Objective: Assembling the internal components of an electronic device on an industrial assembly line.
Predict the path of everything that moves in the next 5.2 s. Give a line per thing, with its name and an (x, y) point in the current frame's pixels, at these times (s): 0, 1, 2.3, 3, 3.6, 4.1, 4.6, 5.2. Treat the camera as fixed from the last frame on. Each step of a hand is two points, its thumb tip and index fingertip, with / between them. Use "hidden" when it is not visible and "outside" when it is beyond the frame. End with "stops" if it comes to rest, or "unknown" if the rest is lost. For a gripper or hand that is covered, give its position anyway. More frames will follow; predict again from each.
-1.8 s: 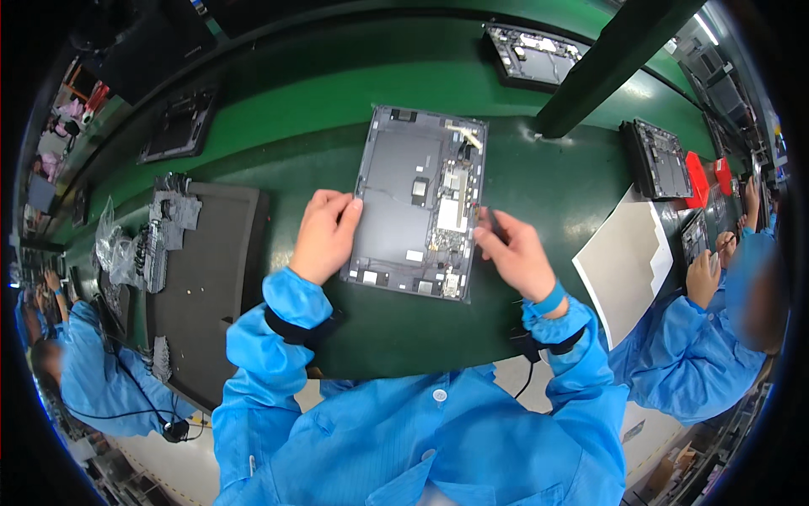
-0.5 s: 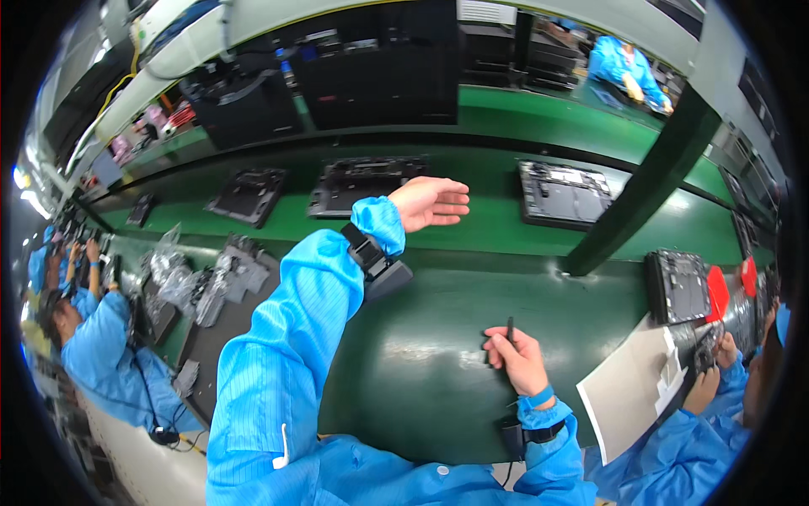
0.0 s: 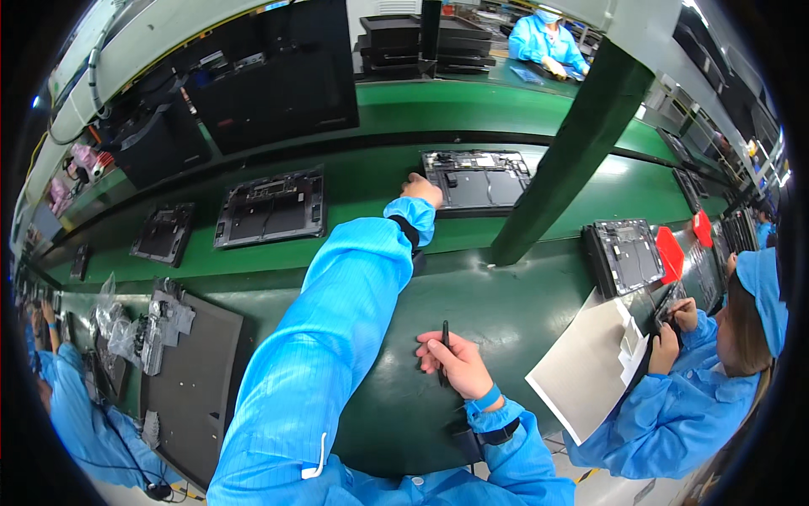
open gray tablet chassis: (269, 209) (254, 208) (353, 364) stops
open gray tablet chassis: (478, 180) (447, 180) stops
black tweezers: (445, 347) (445, 343) (451, 367) (453, 366) (426, 322) (398, 312) (449, 311) (426, 318)
small gray cover plate: hidden hidden hidden (186, 309) (330, 332) (362, 291) (367, 292) (373, 292)
left hand: (432, 190)/(410, 180) (273, 218)/(278, 220) (210, 335)/(209, 328) (195, 322)/(183, 318) (332, 327)/(338, 308) (370, 287)/(371, 272) (369, 305)/(371, 295) (374, 331)/(376, 326)
right hand: (432, 341)/(419, 337) (431, 343)/(422, 339) (431, 373)/(431, 366) (436, 371)/(433, 367) (408, 324)/(407, 316) (391, 325)/(397, 307) (442, 300)/(434, 316) (409, 319)/(413, 314)

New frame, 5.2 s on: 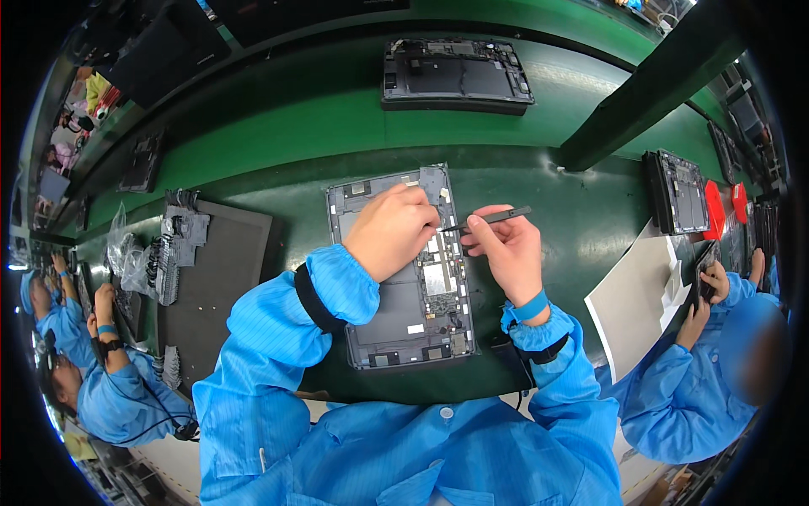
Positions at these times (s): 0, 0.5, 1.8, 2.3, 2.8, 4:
left hand: (430, 231)/(432, 225) (435, 232)/(433, 224) (435, 230)/(434, 226) (435, 229)/(434, 225) (434, 232)/(449, 220) (432, 231)/(446, 219)

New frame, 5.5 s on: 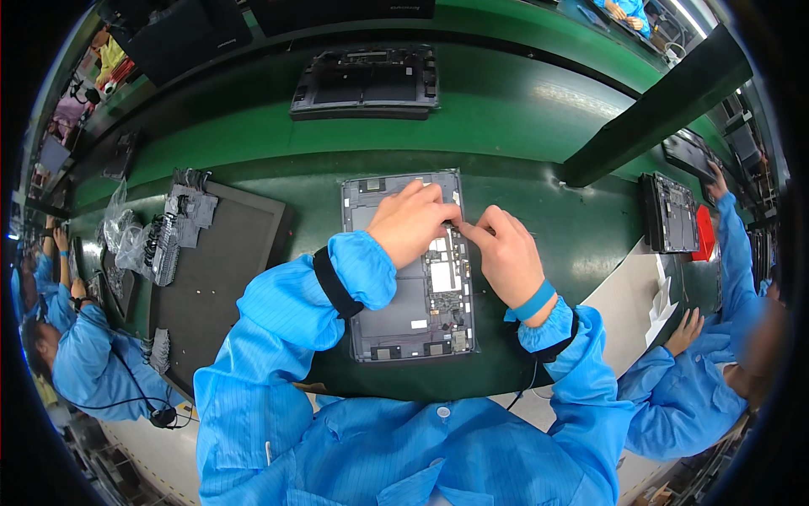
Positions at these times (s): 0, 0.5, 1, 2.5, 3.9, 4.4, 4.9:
open gray tablet chassis: (407, 267) (407, 267) (407, 250) (200, 115) (193, 157) stops
open gray tablet chassis: (365, 82) (365, 82) (365, 82) (365, 82) (418, 267) stops
black tweezers: (485, 231) (488, 241) (490, 250) (488, 316) (492, 342) (466, 337) (466, 338)
left hand: (441, 234)/(452, 223) (435, 227)/(447, 212) (355, 238)/(347, 229) (269, 96)/(259, 107) (407, 181)/(407, 173) (416, 326)/(418, 320) (427, 353)/(449, 331)
right hand: (478, 239)/(463, 224) (472, 236)/(464, 220) (458, 258)/(463, 243) (476, 311)/(479, 308) (478, 337)/(478, 328) (462, 335)/(459, 325) (471, 340)/(466, 329)

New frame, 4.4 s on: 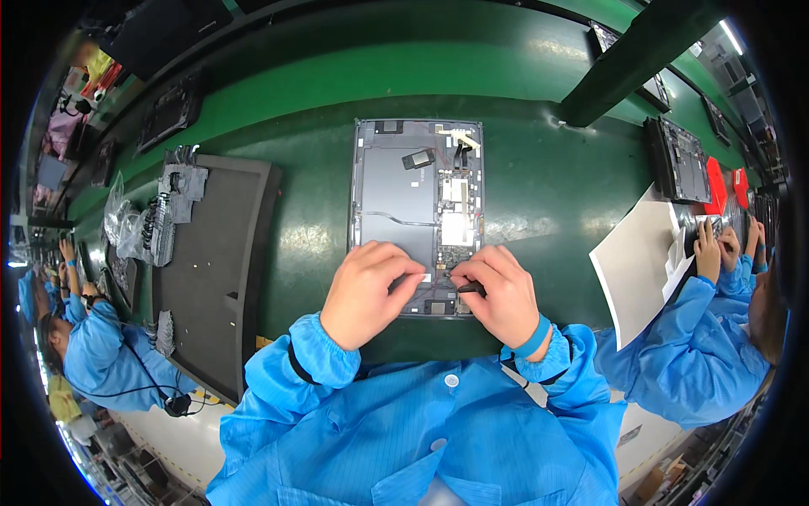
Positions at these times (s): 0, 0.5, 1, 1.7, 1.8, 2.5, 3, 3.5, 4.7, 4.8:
black tweezers: (470, 288) (471, 289) (474, 293) (509, 286) (506, 285) (499, 270) (504, 271) hidden hidden (513, 255)
left hand: (414, 277)/(416, 271) (429, 308)/(450, 281) (433, 311)/(447, 283) (439, 304)/(462, 279) (438, 302)/(462, 278) (436, 306)/(456, 278) (432, 304)/(454, 284) (430, 307)/(451, 285) (424, 308)/(436, 290) (386, 287)/(389, 259)
right hand: (466, 287)/(462, 276) (476, 292)/(470, 280) (473, 288)/(468, 279) (491, 274)/(490, 264) (490, 274)/(489, 264) (491, 275)/(494, 259) (506, 281)/(499, 258) (494, 294)/(481, 279) (491, 282)/(480, 270) (507, 261)/(503, 241)

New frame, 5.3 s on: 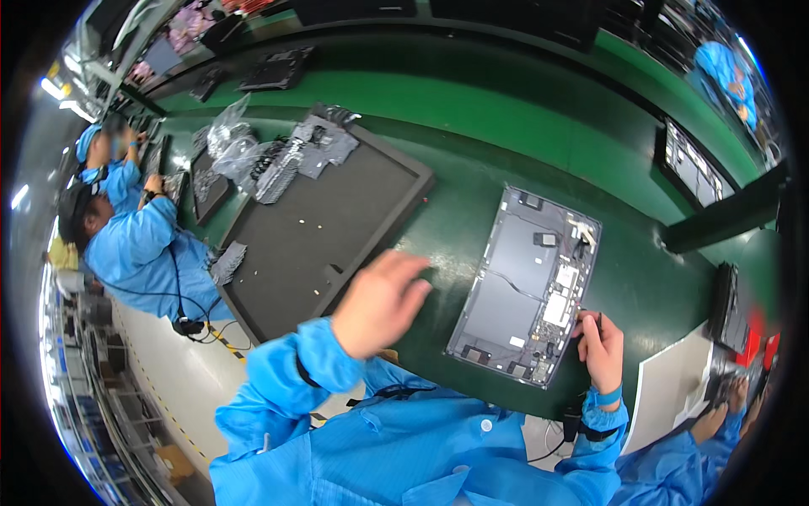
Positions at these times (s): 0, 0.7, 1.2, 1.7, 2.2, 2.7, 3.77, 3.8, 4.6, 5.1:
black tweezers: (598, 326) (598, 327) (596, 322) (596, 267) (626, 305) (599, 296) (597, 291) (597, 291) (613, 280) (615, 283)
small gray cover plate: hidden (338, 139) (338, 142) (538, 232) (616, 248) (616, 239) stops
left hand: (417, 281)/(422, 251) (341, 162)/(340, 136) (328, 160)/(333, 144) (477, 213)/(485, 192) (575, 227)/(586, 218) (545, 282)/(555, 271) (552, 281)/(556, 275) (553, 281)/(557, 276) unknown
right hand: (582, 319)/(575, 318) (585, 318)/(577, 324) (581, 315)/(574, 318) (583, 267)/(592, 259) (630, 289)/(611, 290) (591, 289)/(587, 281) (593, 285)/(588, 280) (593, 285)/(588, 280) (605, 273)/(603, 269) (605, 273)/(603, 270)

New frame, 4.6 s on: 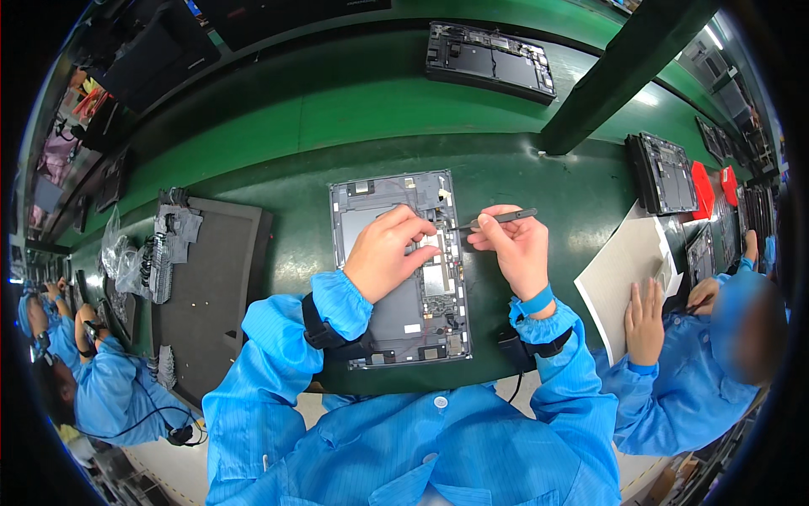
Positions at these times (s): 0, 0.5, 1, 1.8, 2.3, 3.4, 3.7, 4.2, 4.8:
open gray tablet chassis: (399, 269) (399, 269) (399, 269) (399, 269) (399, 269) (399, 269) (399, 269) (390, 242) (230, 116)
black tweezers: (498, 219) (500, 221) (498, 222) (500, 222) (498, 224) (489, 229) (485, 231) (477, 233) (500, 232)
small gray cover plate: (427, 194) (427, 194) (427, 194) (427, 194) (427, 194) (427, 194) (427, 194) (420, 174) hidden
right hand: (483, 217)/(481, 213) (484, 217)/(482, 214) (480, 218)/(483, 215) (483, 217)/(489, 214) (480, 220)/(486, 216) (482, 239)/(470, 231) (471, 234)/(466, 229) (455, 232)/(456, 232) (479, 219)/(472, 224)

